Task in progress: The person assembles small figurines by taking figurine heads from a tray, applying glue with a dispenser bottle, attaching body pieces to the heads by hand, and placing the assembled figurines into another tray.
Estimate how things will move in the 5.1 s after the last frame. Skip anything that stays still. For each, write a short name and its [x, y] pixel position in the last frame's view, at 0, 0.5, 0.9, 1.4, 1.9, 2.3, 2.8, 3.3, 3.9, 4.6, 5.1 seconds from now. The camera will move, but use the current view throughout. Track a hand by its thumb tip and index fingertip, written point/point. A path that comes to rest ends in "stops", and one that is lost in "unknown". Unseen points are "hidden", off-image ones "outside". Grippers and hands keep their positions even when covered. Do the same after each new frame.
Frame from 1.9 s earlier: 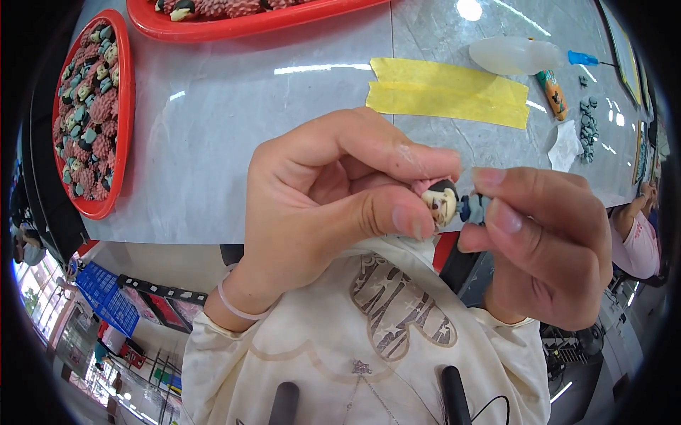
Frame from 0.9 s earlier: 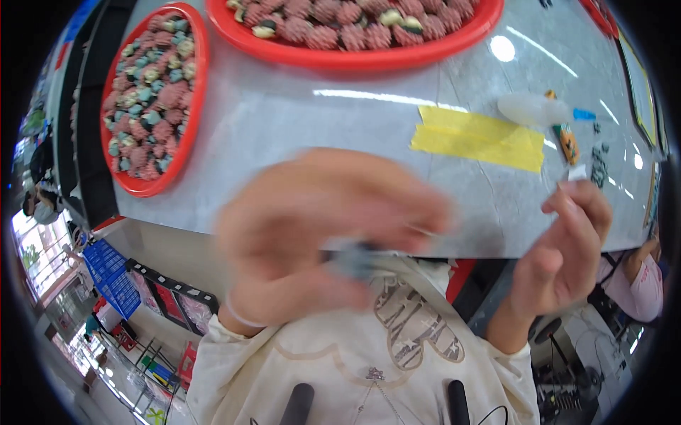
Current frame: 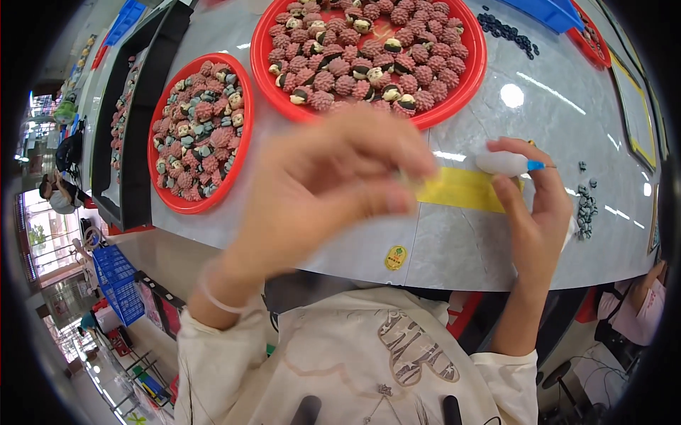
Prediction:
translucent glue bottle with blue needle tip: [507, 164] [530, 241] [528, 255] [547, 274] [504, 159] stops
pink-capped figurine head: hidden [423, 236] [432, 239] [432, 237] [425, 241] [430, 241] [436, 241] [440, 246] [433, 234] [271, 157] hidden
blue-grey figurine body: hidden hidden hidden hidden hidden hidden [493, 242] [461, 254] [437, 245] [261, 179] hidden
left hand: [414, 202]/[416, 161] [423, 248]/[427, 210] [434, 249]/[433, 212] [433, 245]/[430, 210] [423, 251]/[419, 219] [427, 254]/[425, 221] [434, 252]/[430, 211] [437, 259]/[430, 220] [446, 268]/[445, 216] [277, 189]/[271, 126] [354, 6]/outside
right hand: [510, 183]/[521, 148] [559, 266]/[563, 209] [555, 292]/[567, 230] [577, 279]/[576, 225] [498, 178]/[514, 152] [597, 193]/[600, 179] [496, 256]/[509, 228] [452, 273]/[483, 253] [439, 271]/[467, 246] [559, 268]/[559, 214] [559, 232]/[561, 213]

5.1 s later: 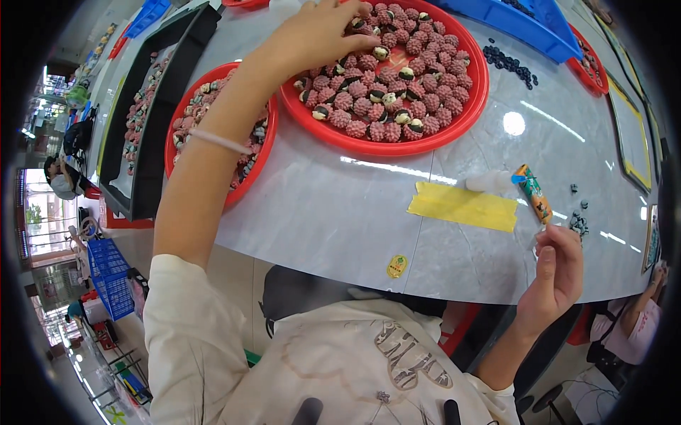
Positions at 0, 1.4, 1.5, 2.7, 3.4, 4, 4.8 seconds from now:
translucent glue bottle with blue needle tip: [493, 182] [525, 204] [527, 208] [557, 296] [510, 188] [507, 192] [507, 192]
pink-capped figurine head: hidden [413, 217] [415, 221] [425, 249] [427, 253] [421, 255] [429, 257]
left hand: [373, 35]/[366, 12] [417, 229]/[412, 192] [423, 238]/[417, 205] [424, 259]/[425, 228] [427, 264]/[418, 235] [425, 260]/[411, 235] [428, 267]/[423, 239]
right hand: [548, 248]/[550, 231] [524, 212]/[525, 180] [536, 219]/[532, 186] [590, 308]/[586, 260] [503, 203]/[519, 181] [575, 227]/[583, 199] [577, 232]/[580, 222]

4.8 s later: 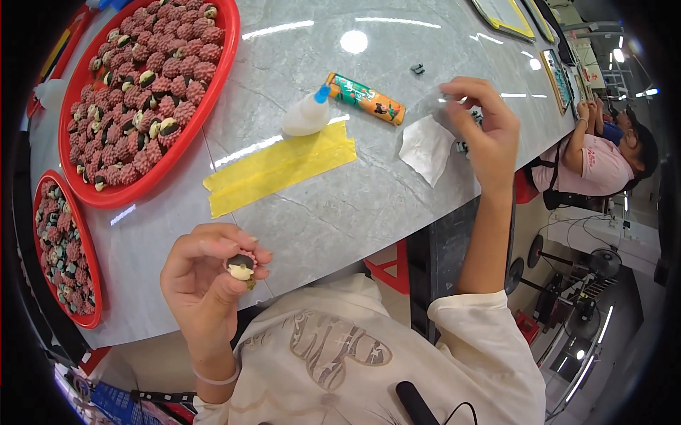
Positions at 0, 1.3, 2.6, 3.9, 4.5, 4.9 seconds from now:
translucent glue bottle with blue needle tip: [306, 116] [306, 116] [306, 116] [311, 112] [390, 167] [337, 197]
pink-capped figurine head: hidden hidden hidden hidden [221, 246] [223, 263]
left hand: [241, 282]/[229, 246] [218, 285]/[233, 233] [41, 231]/[30, 190] [79, 193]/[72, 174] [225, 289]/[210, 243] [223, 288]/[219, 233]
right hand: [454, 109]/[452, 95] [302, 276]/[301, 229] [409, 209]/[387, 133] [338, 123]/[334, 90] [437, 173]/[406, 116] [436, 201]/[380, 120]

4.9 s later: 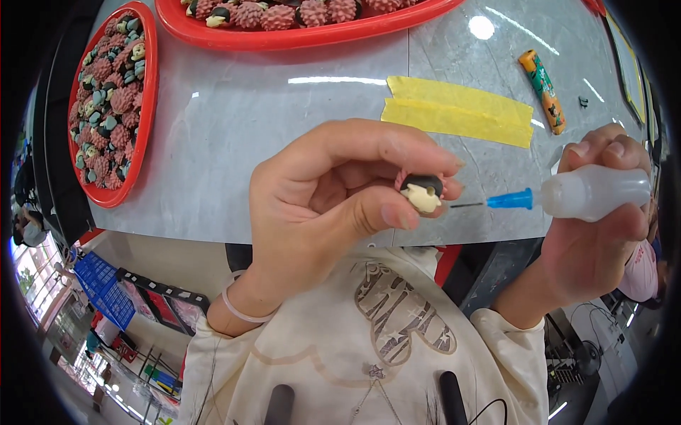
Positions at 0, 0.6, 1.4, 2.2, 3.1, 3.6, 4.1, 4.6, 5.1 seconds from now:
translucent glue bottle with blue needle tip: [592, 193] [581, 242] [521, 75] stops
pink-capped figurine head: [422, 191] [424, 193] [416, 201] [438, 202] [441, 202] [450, 206] [442, 205] [432, 180] [152, 170]
blue-grey figurine body: hidden hidden hidden [481, 210] [465, 206] [473, 209] [462, 211] [448, 190] [167, 189]
left hand: [431, 231]/[412, 147] [435, 221]/[418, 155] [418, 226]/[398, 168] [439, 222]/[415, 153] [444, 220]/[435, 168] [442, 211]/[436, 167] [429, 206]/[439, 174] [452, 213]/[441, 147] [204, 217]/[150, 120]
right hand: [633, 238]/[601, 143] [633, 258]/[622, 185] [598, 108]/[602, 90] [470, 241]/[501, 198] [449, 226]/[486, 204] [462, 223]/[490, 201] [450, 221]/[483, 205] [459, 210]/[481, 192] [572, 218]/[570, 158]

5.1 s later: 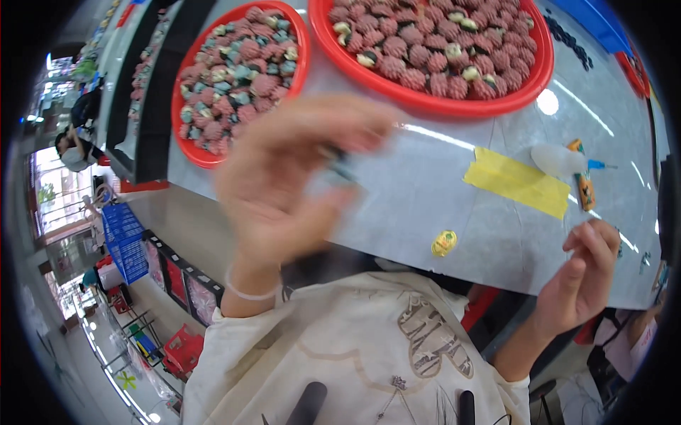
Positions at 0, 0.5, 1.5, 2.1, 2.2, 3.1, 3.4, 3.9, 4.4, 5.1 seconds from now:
translucent glue bottle with blue needle tip: [560, 160] [560, 160] [559, 164] [599, 251] [596, 248] [613, 229] [566, 152] stops
pink-capped figurine head: hidden hidden hidden [499, 226] [496, 226] [493, 234] [494, 237] [495, 243] [490, 241] [491, 239]
left hand: [353, 199]/[355, 123] [458, 27]/[469, 2] [473, 91]/[480, 63] [497, 247]/[496, 202] [498, 246]/[496, 201] [499, 250]/[495, 213] [488, 250]/[497, 217] [494, 257]/[489, 222] [491, 252]/[483, 220] [494, 251]/[485, 218]
right hand: [578, 267]/[585, 225] [586, 244]/[589, 224] [559, 190]/[576, 161] [615, 279]/[611, 224] [618, 279]/[607, 224] [617, 276]/[627, 220] [554, 161]/[587, 130] [616, 264]/[628, 245] [618, 255]/[631, 232] [636, 252]/[638, 235]

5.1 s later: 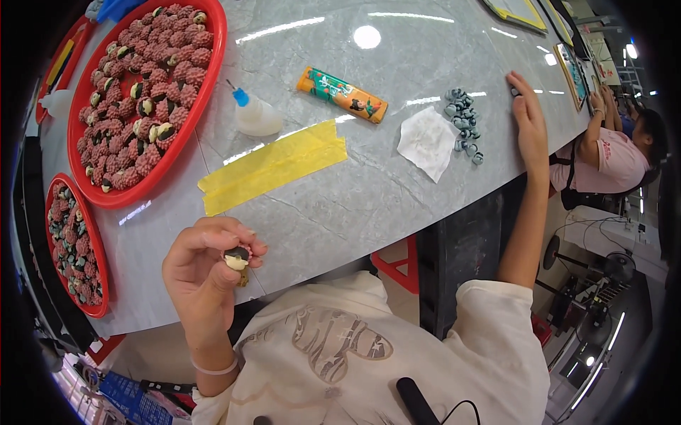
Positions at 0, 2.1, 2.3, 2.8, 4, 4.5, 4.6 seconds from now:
translucent glue bottle with blue needle tip: [256, 116] [256, 116] [256, 116] [256, 116] [256, 116] [253, 122] [273, 120]
pink-capped figurine head: [237, 257] [219, 269] [228, 270] [240, 263] hidden hidden hidden
pink-capped figurine head: hidden hidden hidden hidden hidden [223, 269] [240, 265]
left hand: [234, 272]/[229, 239] [203, 286]/[219, 239] [222, 281]/[223, 244] [244, 289]/[232, 248] [148, 87]/[146, 73] [220, 306]/[213, 253] [236, 285]/[233, 243]
right hand: [521, 96]/[512, 79] [270, 284]/[272, 246] [260, 281]/[262, 260] [257, 260]/[253, 254] [416, 144]/[404, 128] [284, 132]/[270, 94] [294, 120]/[288, 82]

